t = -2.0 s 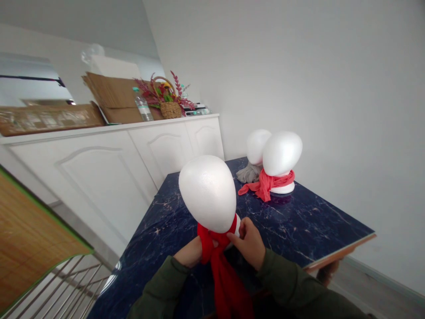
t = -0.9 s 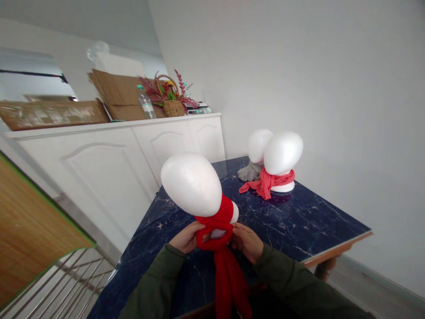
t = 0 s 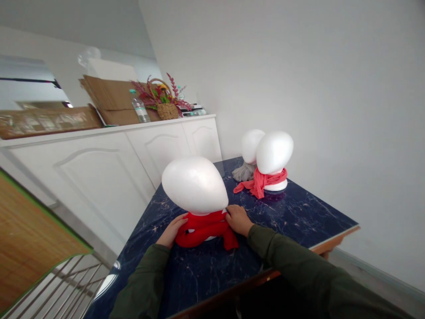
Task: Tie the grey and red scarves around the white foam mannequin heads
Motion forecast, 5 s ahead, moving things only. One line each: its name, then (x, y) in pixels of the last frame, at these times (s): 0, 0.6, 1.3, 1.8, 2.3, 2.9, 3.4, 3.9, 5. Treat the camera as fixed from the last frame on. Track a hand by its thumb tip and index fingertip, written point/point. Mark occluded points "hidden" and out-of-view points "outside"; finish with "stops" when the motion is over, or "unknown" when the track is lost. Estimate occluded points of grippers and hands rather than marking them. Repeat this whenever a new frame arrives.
white foam mannequin head: (197, 190) (274, 183) (311, 175) stops
deep red scarf: (206, 229) (273, 228) (303, 217) stops
left hand: (190, 218)/(192, 213) (263, 214)/(258, 203) (289, 205)/(280, 193) (233, 216)/(234, 213) (216, 213)/(221, 215) (216, 225)/(223, 214) (216, 225)/(223, 213) (215, 228)/(223, 214) (236, 223)/(236, 214)
right hand: (228, 215)/(226, 211) (296, 208)/(288, 202) (329, 206)/(325, 208) (270, 229)/(267, 225) (213, 210)/(208, 227) (215, 221)/(209, 229) (213, 221)/(210, 229) (212, 227)/(210, 226) unknown

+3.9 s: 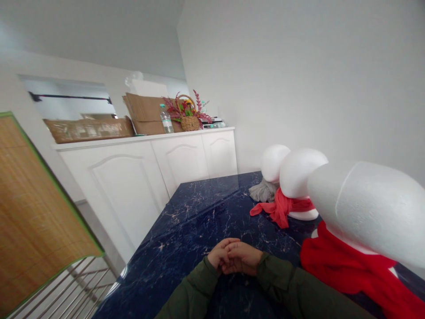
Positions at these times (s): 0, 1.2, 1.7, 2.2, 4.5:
white foam mannequin head: (369, 216) (369, 216) (363, 216) (283, 191) (235, 195)
deep red scarf: (349, 268) (349, 268) (361, 274) (291, 248) (246, 235)
left hand: (228, 261)/(238, 242) (255, 261)/(255, 247) (368, 308)/(331, 252) (301, 271)/(272, 227) (231, 230)/(230, 234)

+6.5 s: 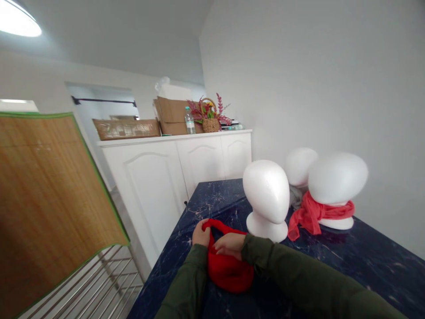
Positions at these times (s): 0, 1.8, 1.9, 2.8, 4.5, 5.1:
white foam mannequin head: (266, 198) (267, 197) (266, 198) (252, 195) hidden (192, 184)
deep red scarf: (228, 265) (221, 275) (221, 276) (217, 259) stops
left hand: (207, 227)/(208, 220) (219, 233)/(219, 223) (220, 233)/(219, 223) (227, 230)/(222, 216) unknown
right hand: (213, 252)/(215, 255) (272, 232)/(286, 214) (268, 231)/(280, 211) (243, 223)/(251, 211) (230, 226)/(237, 217) (237, 225)/(240, 217)

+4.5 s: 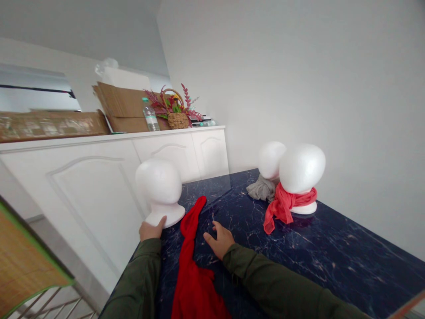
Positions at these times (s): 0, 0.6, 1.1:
right hand: (205, 235)/(213, 222) (213, 231)/(216, 222) (325, 206)/(326, 204)

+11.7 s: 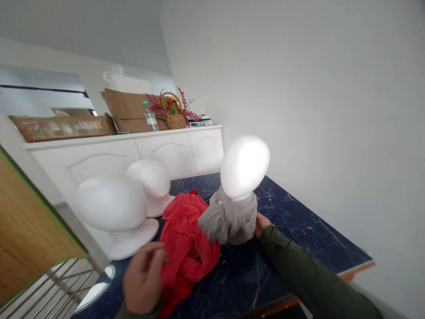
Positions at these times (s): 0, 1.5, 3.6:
white foam mannequin head: (244, 173) hidden (267, 182)
grey scarf: (229, 220) (244, 250) hidden
left hand: (162, 250)/(164, 246) (196, 211)/(184, 201) unknown

